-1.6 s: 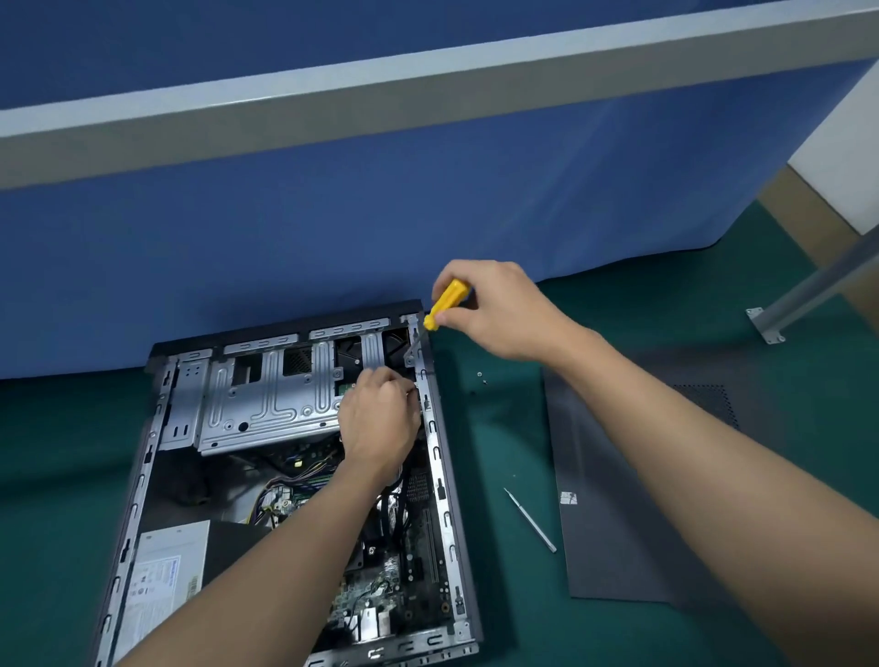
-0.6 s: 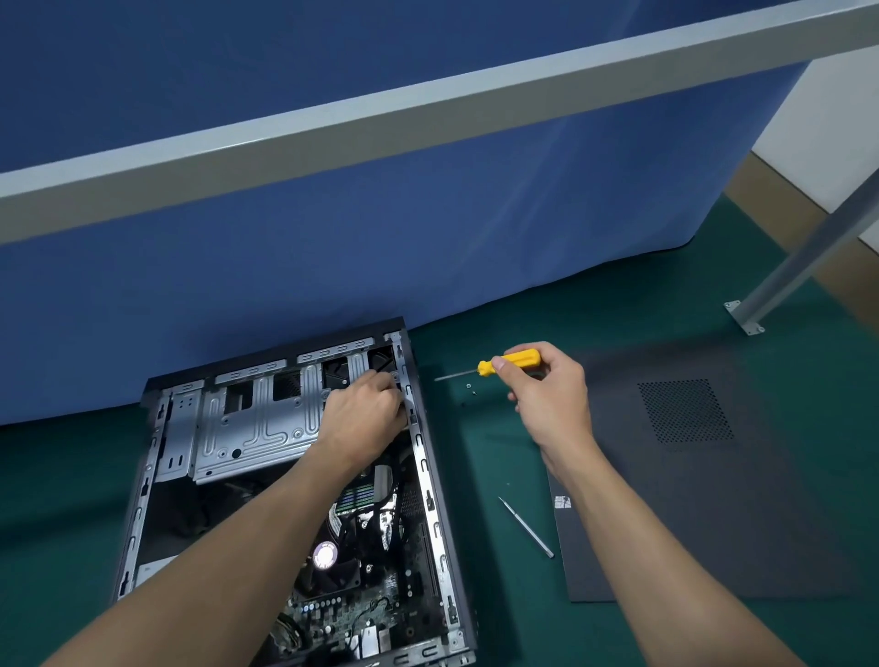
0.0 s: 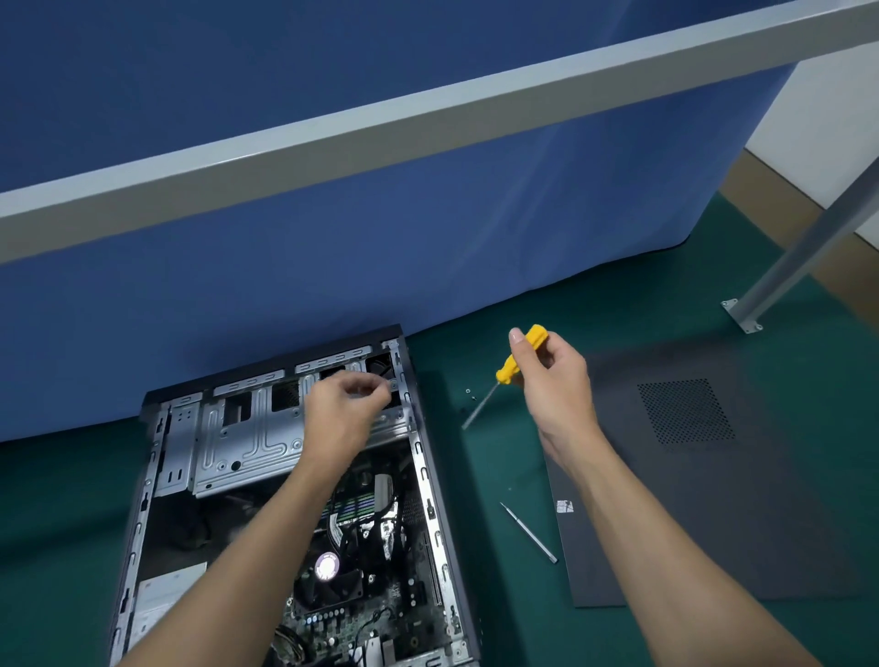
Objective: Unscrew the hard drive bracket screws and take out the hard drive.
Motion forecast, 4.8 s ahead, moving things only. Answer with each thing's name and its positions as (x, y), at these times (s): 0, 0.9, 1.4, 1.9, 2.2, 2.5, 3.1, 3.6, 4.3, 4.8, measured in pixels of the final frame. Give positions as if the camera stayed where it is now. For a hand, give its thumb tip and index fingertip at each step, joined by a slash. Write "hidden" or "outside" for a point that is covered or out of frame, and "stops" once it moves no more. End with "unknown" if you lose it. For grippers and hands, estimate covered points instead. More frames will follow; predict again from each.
yellow-handled screwdriver: (508, 371) (498, 379) (470, 402) (451, 359) (354, 349) (299, 364) (299, 364) (292, 369) (293, 378) (303, 377)
left hand: (386, 385)/(388, 384) (395, 402)/(359, 382) (386, 413)/(317, 398) (377, 420)/(316, 395) (308, 446)/(272, 412) (309, 445)/(282, 412) stops
right hand: (511, 329)/(515, 362) (494, 386)/(506, 397) (481, 409)/(479, 404) (425, 330)/(437, 342) (343, 323)/(350, 317) (292, 345)/(300, 335) (292, 345)/(295, 337) (282, 355)/(285, 346) (292, 358)/(303, 353) (278, 357)/(307, 352)

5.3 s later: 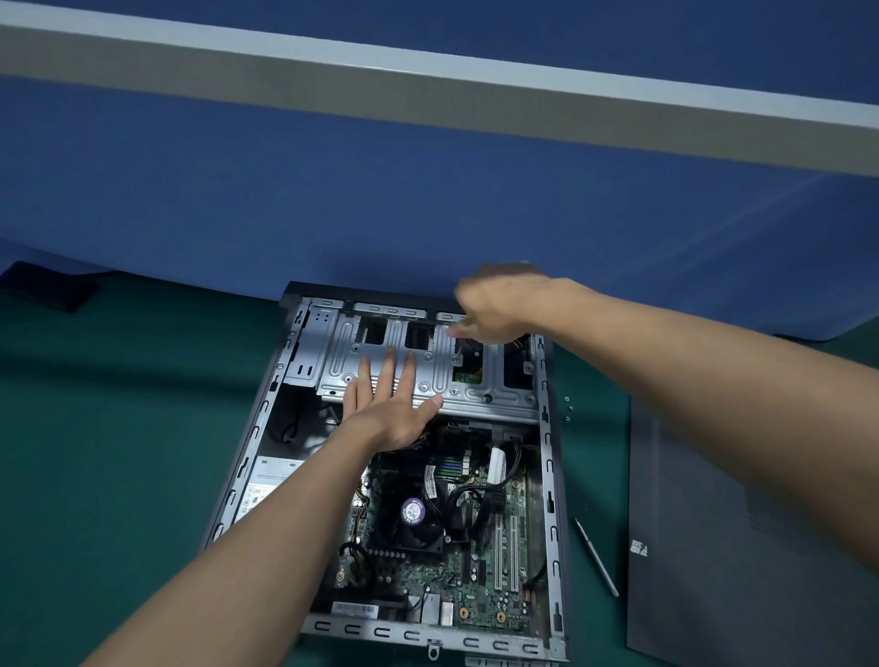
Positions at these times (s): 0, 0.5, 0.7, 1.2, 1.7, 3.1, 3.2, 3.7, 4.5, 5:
right hand: (450, 316)/(488, 318) (478, 316)/(478, 321) (466, 303)/(489, 314) (444, 296)/(483, 311) (447, 303)/(488, 318) (441, 306)/(481, 295) (453, 294)/(488, 303) (475, 307)/(483, 311) (456, 295)/(486, 305) (476, 306)/(487, 312)

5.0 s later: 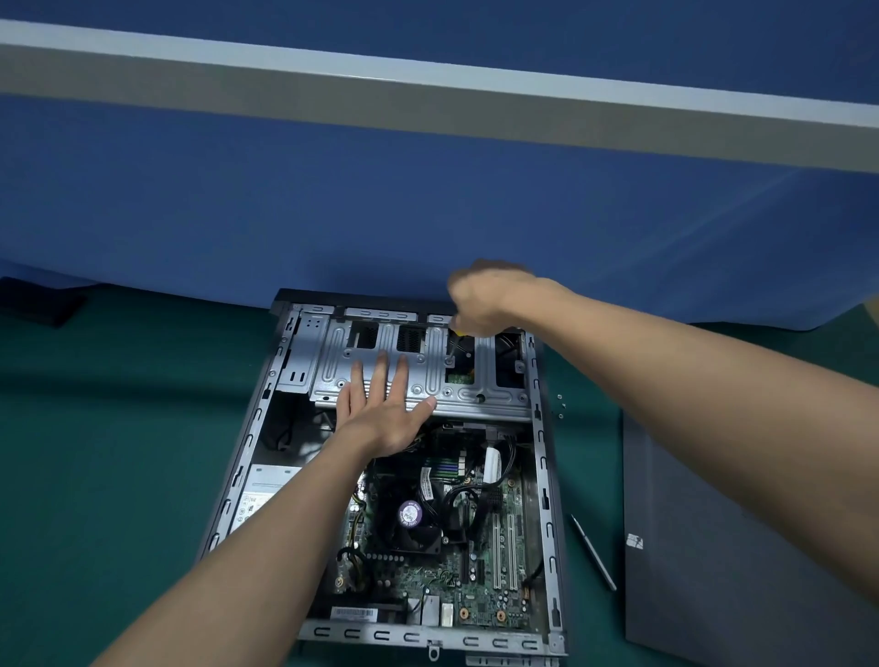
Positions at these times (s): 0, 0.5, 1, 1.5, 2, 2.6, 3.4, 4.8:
yellow-handled screwdriver: (459, 331) (455, 323) (452, 317) (458, 323) (464, 330) (463, 329) (464, 325) (528, 312)
left hand: (436, 395)/(405, 355) (436, 395)/(405, 354) (436, 396)/(405, 355) (436, 396)/(405, 355) (435, 395)/(404, 355) (436, 395)/(405, 355) (431, 389)/(403, 351) (437, 369)/(437, 360)
right hand: (465, 307)/(477, 313) (465, 313)/(460, 318) (442, 318)/(461, 312) (427, 304)/(461, 307) (442, 302)/(481, 310) (470, 307)/(478, 310) (444, 299)/(479, 301) (534, 307)/(532, 315)

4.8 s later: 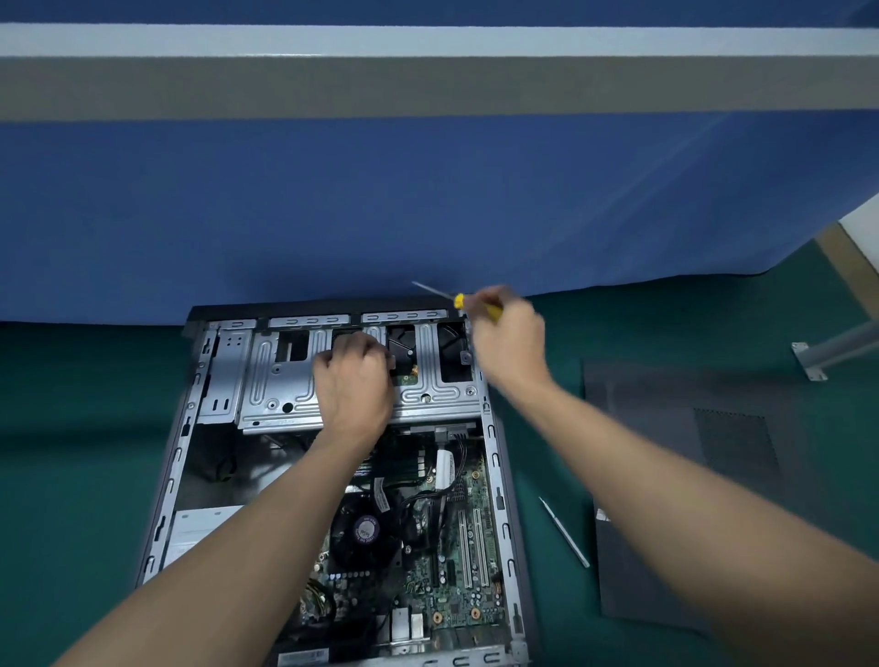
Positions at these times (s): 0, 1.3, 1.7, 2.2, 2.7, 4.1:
yellow-handled screwdriver: (463, 301) (457, 351) (459, 350) (516, 319) (565, 380) hidden
left hand: (379, 372)/(378, 363) (368, 377)/(366, 371) (386, 358)/(375, 363) (467, 356)/(468, 358) (511, 382)/(483, 331) (395, 436)/(389, 426)
right hand: (467, 295)/(468, 304) (460, 352)/(463, 351) (460, 353)/(462, 351) (530, 321)/(503, 331) (572, 380)/(549, 386) (522, 413)/(511, 432)

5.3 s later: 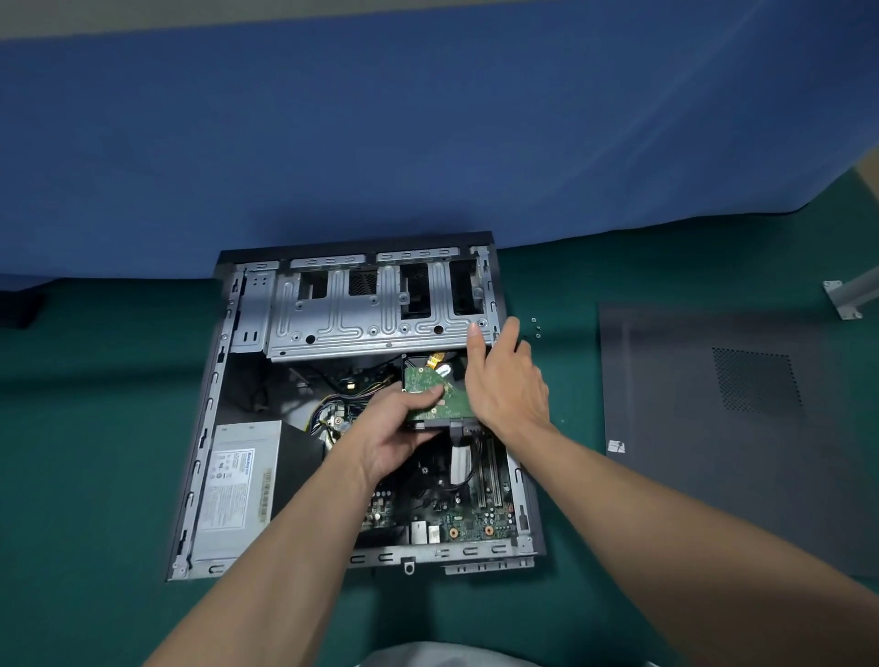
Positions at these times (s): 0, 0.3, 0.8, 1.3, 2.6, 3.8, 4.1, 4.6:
hard drive with green circuit board: (439, 381) (429, 410) (399, 377) (368, 293) (345, 300) (360, 303) (449, 273) (671, 347)
left hand: (451, 393)/(443, 386) (438, 437)/(417, 414) (424, 418)/(397, 389) (403, 345)/(366, 306) (379, 324)/(335, 303) (399, 313)/(360, 304) (477, 306)/(443, 284) (640, 376)/(602, 322)
right hand: (474, 324)/(509, 313) (473, 326)/(508, 313) (488, 336)/(504, 333) (447, 347)/(446, 391) (449, 371)/(434, 378) (429, 363)/(429, 408) (530, 289)/(567, 266) (644, 326)/(699, 321)

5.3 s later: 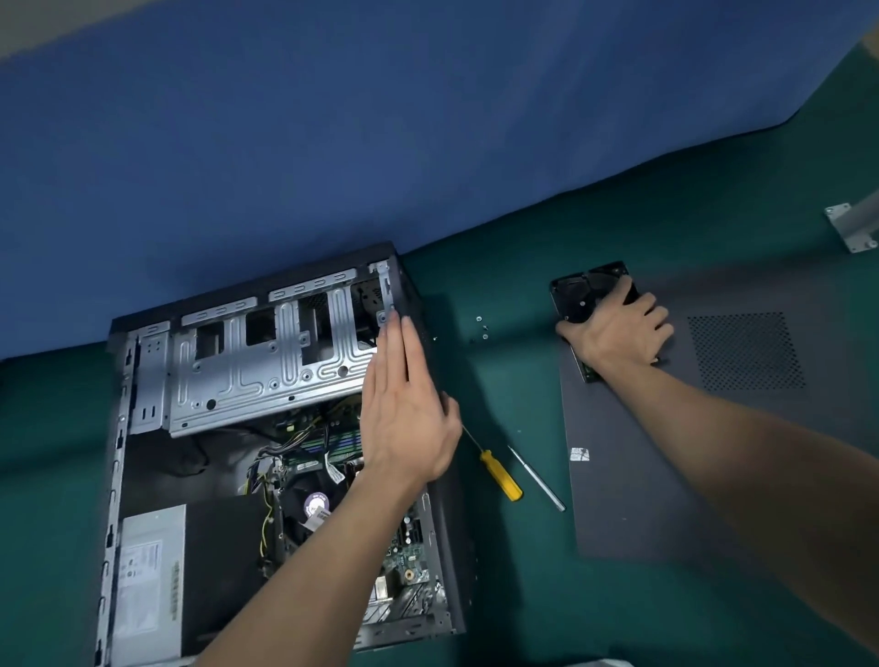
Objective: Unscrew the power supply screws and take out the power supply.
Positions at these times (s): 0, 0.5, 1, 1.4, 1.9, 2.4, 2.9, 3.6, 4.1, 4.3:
hard drive with green circuit board: (599, 314) (618, 316) stops
black SATA data cable: hidden hidden (346, 529) (347, 509) hidden hidden hidden hidden (342, 382) (382, 362)
left hand: (450, 387)/(399, 313) (434, 370)/(382, 307) (311, 435)/(287, 376) (282, 433)/(277, 379) (280, 429)/(282, 376) (278, 431)/(279, 374) (277, 430)/(279, 374) (285, 435)/(283, 375) (321, 417)/(333, 409) (317, 368)/(332, 374)
right hand: (556, 327)/(629, 284) (502, 344)/(505, 327) (325, 575)/(356, 567) (340, 539)/(359, 543) (379, 425)/(380, 425) (376, 420)/(391, 428) (378, 425)/(388, 448) (339, 424)/(344, 428) (403, 353)/(406, 341) (468, 388)/(471, 342)

